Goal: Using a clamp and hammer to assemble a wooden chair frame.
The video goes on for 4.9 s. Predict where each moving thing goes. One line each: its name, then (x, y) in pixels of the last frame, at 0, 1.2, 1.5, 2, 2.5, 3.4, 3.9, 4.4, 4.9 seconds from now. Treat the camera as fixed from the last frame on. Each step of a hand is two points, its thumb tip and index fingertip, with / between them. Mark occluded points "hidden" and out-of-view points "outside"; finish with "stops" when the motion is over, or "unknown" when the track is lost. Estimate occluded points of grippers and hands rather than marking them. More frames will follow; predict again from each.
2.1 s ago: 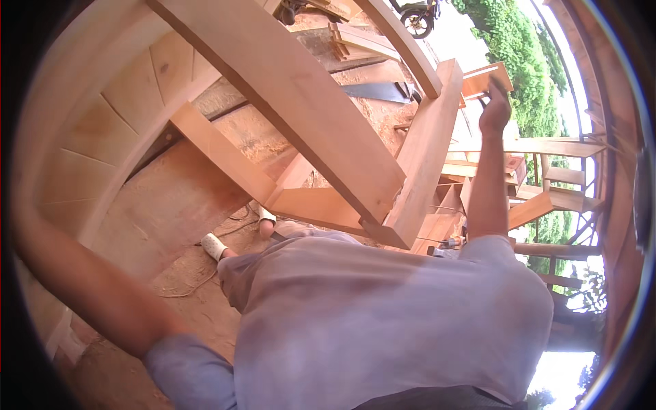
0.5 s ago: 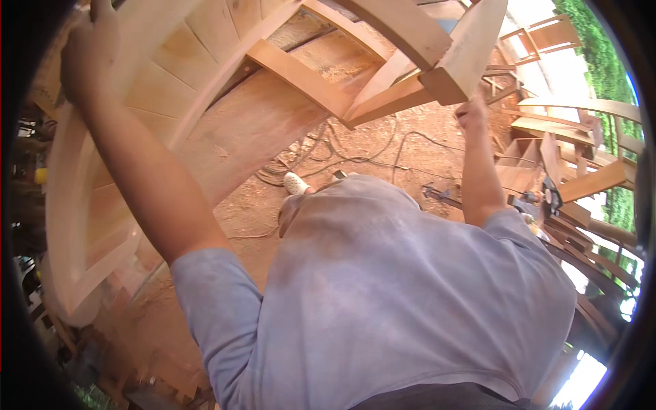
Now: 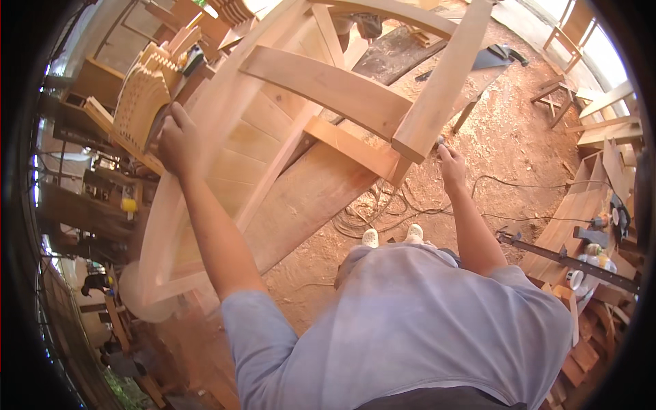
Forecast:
long metal bar clamp: (569, 262) (569, 262) (569, 262) (587, 268) (593, 276) (561, 121) (437, 67) (318, 59) (320, 65)
left hand: (177, 104)/(177, 118) (249, 155)/(257, 159) (385, 211)/(378, 217) (380, 218)/(372, 230) (434, 211)/(424, 215) (516, 195)/(509, 193) unknown
right hand: (436, 143)/(437, 137) (528, 252)/(524, 250) (594, 278)/(592, 275) (614, 278)/(608, 275) (574, 253)/(570, 253) unknown

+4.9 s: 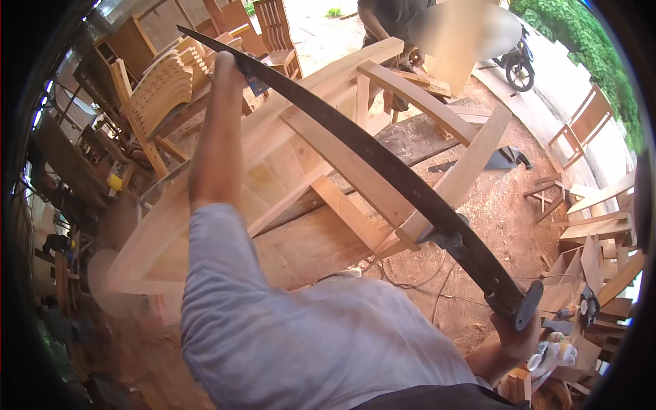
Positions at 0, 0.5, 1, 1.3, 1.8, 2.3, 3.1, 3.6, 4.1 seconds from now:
long metal bar clamp: (354, 138) (349, 199) (374, 188) (396, 168) (399, 165) (400, 160) (402, 176) (401, 190) (361, 157)
left hand: (228, 40)/(242, 46) (251, 63)/(256, 66) (246, 53)/(264, 69) (404, 161)/(404, 188) (436, 167)/(424, 198) (429, 159)/(398, 169) (443, 181)/(427, 183) (451, 184)/(433, 173) (463, 201)/(449, 173)
right hand: (494, 320)/(514, 285) (529, 329)/(535, 320) (510, 328)/(517, 297) (527, 325)/(516, 289) (538, 297)/(554, 269) (497, 336)/(493, 328) (474, 359)/(471, 349) (555, 280)/(542, 244) (487, 320)/(528, 274)

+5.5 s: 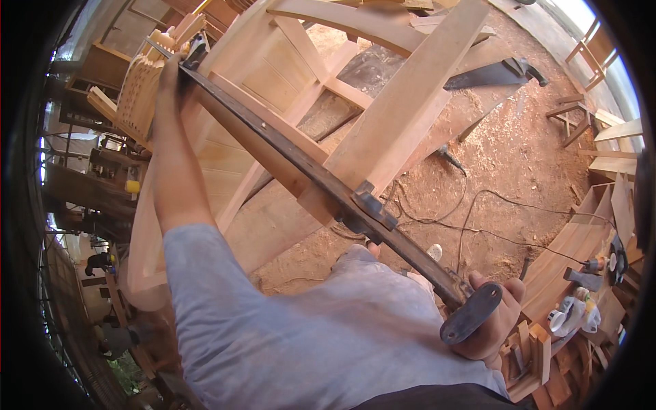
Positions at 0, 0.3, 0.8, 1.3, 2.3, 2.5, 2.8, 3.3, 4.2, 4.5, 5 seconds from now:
long metal bar clamp: (297, 159) (302, 154) (308, 179) (295, 173) (369, 97) (372, 84) (390, 67) (412, 66) (391, 81) (334, 116) (360, 245)
left hand: (184, 54)/(190, 56) (167, 56)/(175, 62) (490, 307)/(448, 291) (462, 278)/(442, 275) (511, 297)/(498, 286) (513, 297)/(500, 287) (519, 297)/(506, 286) (522, 311)/(514, 294) (523, 303)/(509, 292) (505, 288)/(488, 282) (469, 294)/(445, 264)
right hand: (459, 297)/(474, 279) (460, 298)/(470, 279) (441, 302)/(470, 259) (457, 306)/(484, 264) (582, 256)/(580, 236) (562, 236)/(559, 219) (537, 257)/(556, 237) (552, 260)/(568, 239) (503, 313)/(530, 289) (508, 297)/(515, 281) (529, 265)/(533, 263)

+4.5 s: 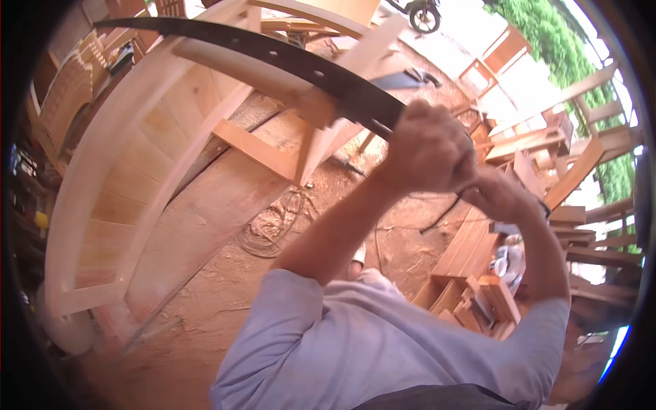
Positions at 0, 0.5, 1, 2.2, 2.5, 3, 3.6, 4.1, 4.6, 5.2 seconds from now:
long metal bar clamp: (308, 68) (383, 86) (375, 87) (318, 65) (325, 71) (286, 65) (326, 67) (348, 71) (296, 70) (273, 64)
left hand: (465, 149)/(450, 155) (448, 139)/(419, 140) (442, 140)/(416, 142) (443, 150)/(418, 159) (451, 151)/(421, 161) (456, 165)/(442, 160) (488, 183)/(462, 174) (480, 201)/(465, 186) (298, 168)/(271, 169) (295, 176)/(268, 171)
right hand: (463, 196)/(462, 185) (469, 156)/(471, 153) (451, 187)/(453, 177) (441, 173)/(443, 172) (436, 186)/(437, 182) (446, 191)/(448, 171) (373, 28)/(357, 57) (334, 50)/(345, 79) (447, 124)/(450, 128) (431, 138)/(431, 131)

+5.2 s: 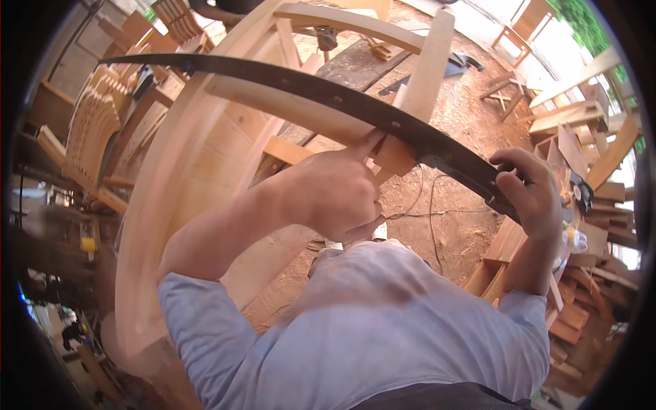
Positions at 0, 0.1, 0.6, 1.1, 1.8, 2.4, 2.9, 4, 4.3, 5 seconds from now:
long metal bar clamp: (328, 94) (329, 94) (323, 93) (313, 91) (352, 82) (382, 82) outside (506, 47) (378, 86) (470, 166)
left hand: (373, 220)/(345, 216) (365, 224)/(339, 220) (346, 214)/(321, 219) (225, 96)/(222, 114) (261, 266)/(277, 276) (246, 275)/(256, 269) (382, 251)/(381, 252) (368, 233)/(376, 242) (335, 144)/(374, 168) (498, 189)/(474, 177)
right hand: (500, 176)/(497, 163) (502, 177)/(498, 162) (508, 176)/(503, 153) (507, 178)/(501, 151) (574, 179)/(570, 167) (521, 197)/(515, 185) (566, 194)/(552, 184) (556, 206)/(532, 193) (530, 200)/(515, 186) (487, 205)/(477, 192)

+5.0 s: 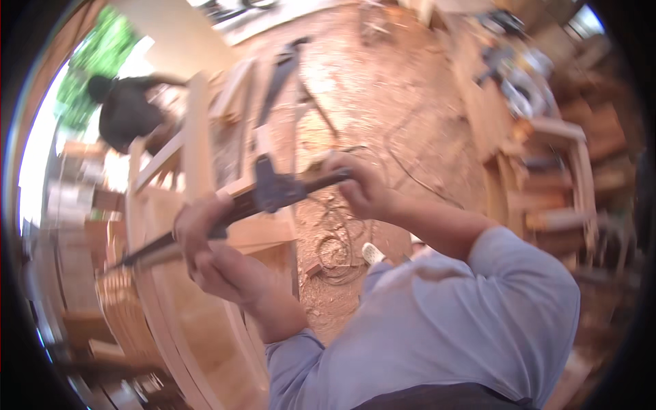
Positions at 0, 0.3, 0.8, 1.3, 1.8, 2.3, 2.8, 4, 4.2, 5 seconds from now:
long metal bar clamp: (234, 210) (219, 217) (227, 218) (402, 63) hidden hidden hidden hidden hidden hidden
left hand: (214, 237)/(231, 223) (245, 183)/(253, 177) (191, 230)/(200, 202) (441, 82)/(429, 90) (496, 100)/(494, 102) (517, 106)/(518, 107) (525, 91)/(523, 88) (516, 99)/(512, 94) (519, 103)/(516, 96) (508, 93)/(505, 98)
right hand: (338, 181)/(329, 175) (329, 183)/(328, 176) (363, 182)/(358, 158) (495, 116)/(496, 118) (511, 153)/(512, 160) (499, 188)/(496, 201) (510, 201)/(508, 213) (480, 258)/(475, 267) (489, 250)/(484, 258) (542, 166)/(538, 165)

